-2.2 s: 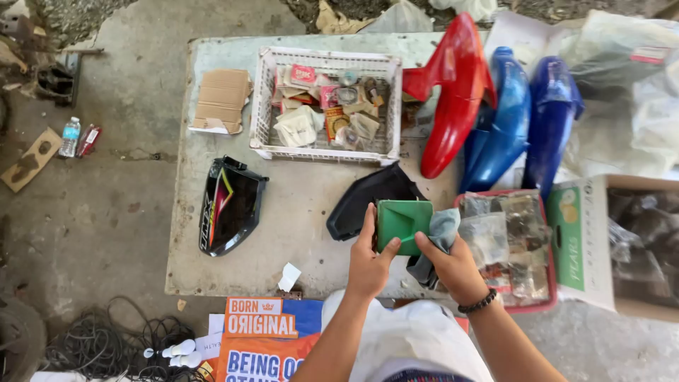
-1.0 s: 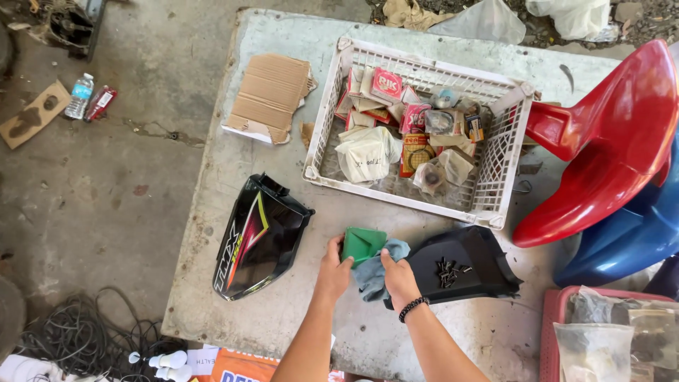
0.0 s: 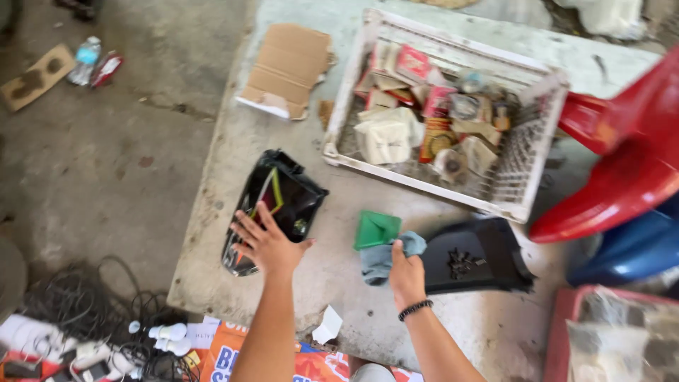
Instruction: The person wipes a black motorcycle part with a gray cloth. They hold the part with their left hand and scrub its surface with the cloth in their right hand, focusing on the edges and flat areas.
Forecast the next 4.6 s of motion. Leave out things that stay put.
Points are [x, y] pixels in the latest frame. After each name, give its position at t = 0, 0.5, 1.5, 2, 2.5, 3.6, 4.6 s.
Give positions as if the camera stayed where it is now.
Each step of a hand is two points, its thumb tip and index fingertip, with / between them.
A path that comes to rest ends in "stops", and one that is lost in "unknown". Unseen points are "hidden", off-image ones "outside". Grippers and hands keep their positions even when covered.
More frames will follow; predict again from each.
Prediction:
blue-gray cloth: [386, 258] [322, 241] [468, 329] outside outside outside outside
glossy black TMX motorcycle side cover: [275, 211] [270, 211] [386, 317] outside outside outside hidden
left hand: [311, 244]/[259, 204] [310, 238]/[249, 206] [376, 336]/[320, 304] outside outside outside unknown
right hand: [396, 237]/[387, 248] [316, 218]/[314, 236] [464, 307]/[449, 295] outside outside outside outside

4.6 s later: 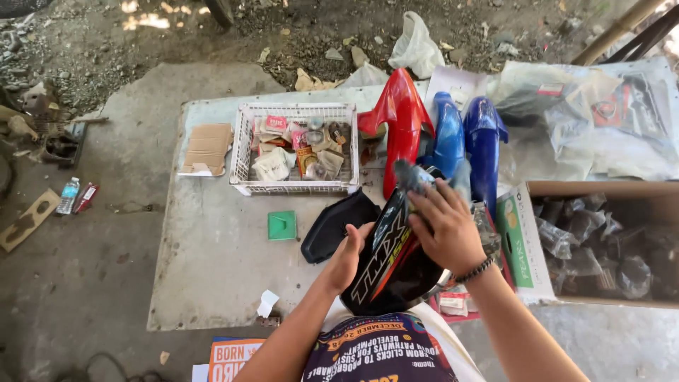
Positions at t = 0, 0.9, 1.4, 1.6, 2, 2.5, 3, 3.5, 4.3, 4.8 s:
blue-gray cloth: [428, 185] [404, 240] [398, 229] [415, 223] [402, 240] [407, 240] [424, 227] [440, 220] [427, 251] [437, 235]
glossy black TMX motorcycle side cover: [403, 249] [412, 234] [408, 234] [408, 234] [411, 237] [410, 234] [409, 237] [407, 238] stops
left hand: [364, 217]/[385, 208] [358, 221]/[394, 226] [357, 220]/[385, 226] [365, 221]/[387, 241] [373, 209]/[398, 212] [369, 218]/[400, 219] [376, 220]/[402, 217] [378, 221]/[401, 216] [367, 228]/[377, 234] [393, 229]/[373, 223]
right hand: [410, 216]/[408, 194] [398, 281]/[378, 264] [382, 275]/[376, 241] [398, 271]/[388, 246] [396, 248]/[397, 223] [407, 267]/[393, 245] [427, 244]/[435, 215] [440, 234]/[444, 214] [435, 265]/[435, 251] [432, 244]/[443, 235]

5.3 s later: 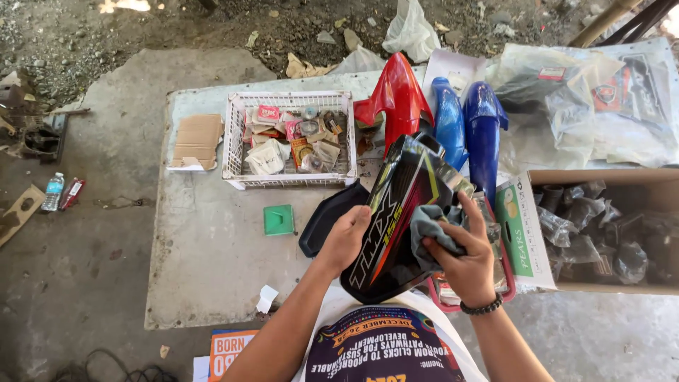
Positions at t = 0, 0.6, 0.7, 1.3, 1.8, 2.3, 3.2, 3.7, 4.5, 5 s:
blue-gray cloth: [435, 231] [426, 232] [428, 228] [407, 246] [412, 233] [387, 229] [400, 212] [362, 220] [334, 235] [336, 241]
glossy black TMX motorcycle side cover: [403, 221] [395, 225] [395, 225] [397, 225] [396, 227] [382, 228] [371, 253] [347, 267] [326, 275] [331, 286]
left hand: [365, 209]/[375, 215] [366, 208]/[357, 232] [374, 210]/[361, 235] [372, 208]/[362, 235] [373, 209]/[362, 236] [355, 203]/[357, 226] [356, 224]/[355, 223] [355, 199]/[372, 198] [337, 215]/[349, 224] [346, 219]/[361, 226]
right hand: [421, 240]/[431, 222] [416, 244]/[425, 219] [419, 240]/[428, 217] [398, 267]/[401, 234] [402, 249]/[410, 217] [379, 247]/[381, 214] [390, 214]/[406, 199] [355, 231]/[369, 220] [328, 244]/[346, 238] [326, 252]/[349, 241]

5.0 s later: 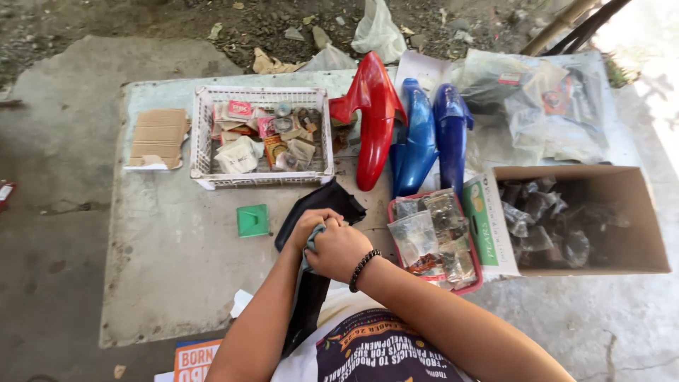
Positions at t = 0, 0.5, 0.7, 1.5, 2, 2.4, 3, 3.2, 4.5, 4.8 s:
blue-gray cloth: [315, 240] [323, 239] [308, 227] [353, 199] [359, 221] [361, 236] [399, 208] [344, 272] [383, 210] [370, 223]
glossy black TMX motorcycle side cover: [308, 286] [318, 280] [308, 269] [337, 251] [348, 261] [353, 255] [361, 249] [361, 248] [370, 251] [364, 252]
left hand: [323, 219]/[338, 226] [333, 217]/[347, 218] [320, 205]/[330, 212] [322, 190]/[334, 193] [352, 194]/[354, 203] [371, 195]/[374, 199] [366, 180]/[381, 191] [357, 182]/[377, 194] [371, 184]/[371, 196] [377, 181]/[381, 195]
right hand: [305, 251]/[328, 240] [315, 251]/[336, 241] [302, 241]/[323, 225] [344, 208]/[360, 200] [365, 236]/[365, 205] [352, 256]/[356, 224] [390, 222]/[411, 199] [354, 283]/[346, 245] [376, 215]/[395, 191] [361, 233]/[373, 198]

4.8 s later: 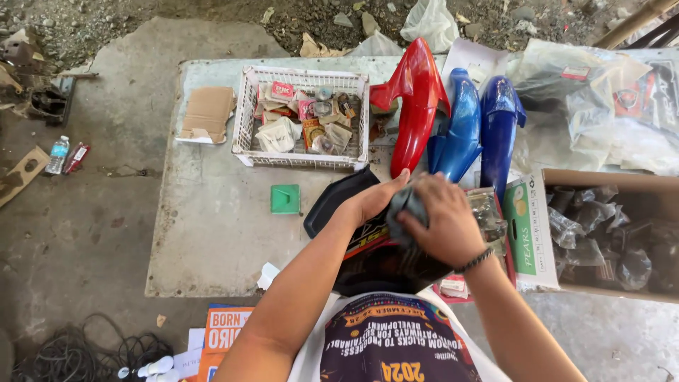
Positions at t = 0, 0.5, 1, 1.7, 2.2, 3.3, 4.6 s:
blue-gray cloth: [410, 210] [431, 194] [435, 202] [445, 204] [403, 258] [419, 223] [421, 219]
left hand: [420, 166]/[424, 181] [425, 170]/[430, 182] [422, 170]/[431, 184] [431, 167]/[443, 186] [428, 170]/[440, 186] [426, 167]/[437, 184] [420, 169]/[429, 184]
right hand: [399, 220]/[415, 183] [422, 196]/[443, 181] [424, 211]/[449, 186] [438, 206]/[462, 187] [402, 279]/[397, 244] [413, 238]/[420, 202] [439, 259]/[415, 228]

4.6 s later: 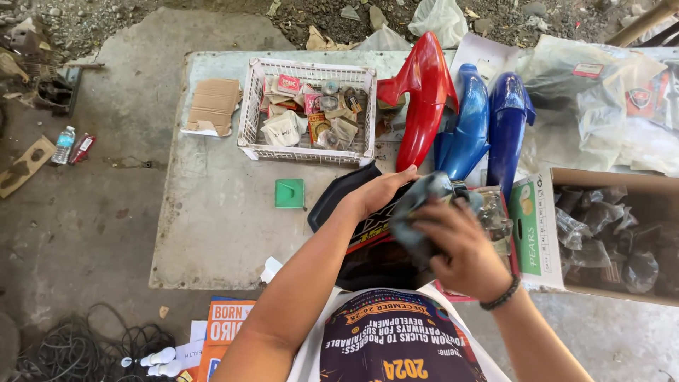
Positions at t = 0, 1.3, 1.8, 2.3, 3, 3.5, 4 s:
blue-gray cloth: [421, 214] [424, 216] [442, 198] [458, 204] [453, 219] [471, 197] [475, 195]
glossy black TMX motorcycle side cover: [397, 233] [395, 235] [414, 242] [405, 242] [401, 237] stops
left hand: [421, 164]/[430, 179] [426, 165]/[435, 183] [428, 177]/[432, 185] [419, 196]/[397, 212] [420, 194]/[400, 207] [419, 198]/[404, 206] [411, 191]/[398, 197]
right hand: [438, 255]/[415, 223] [406, 252]/[405, 230] [428, 201]/[437, 185] [409, 223]/[417, 201] [411, 255]/[416, 221] [466, 233]/[466, 204] [468, 217]/[478, 191]

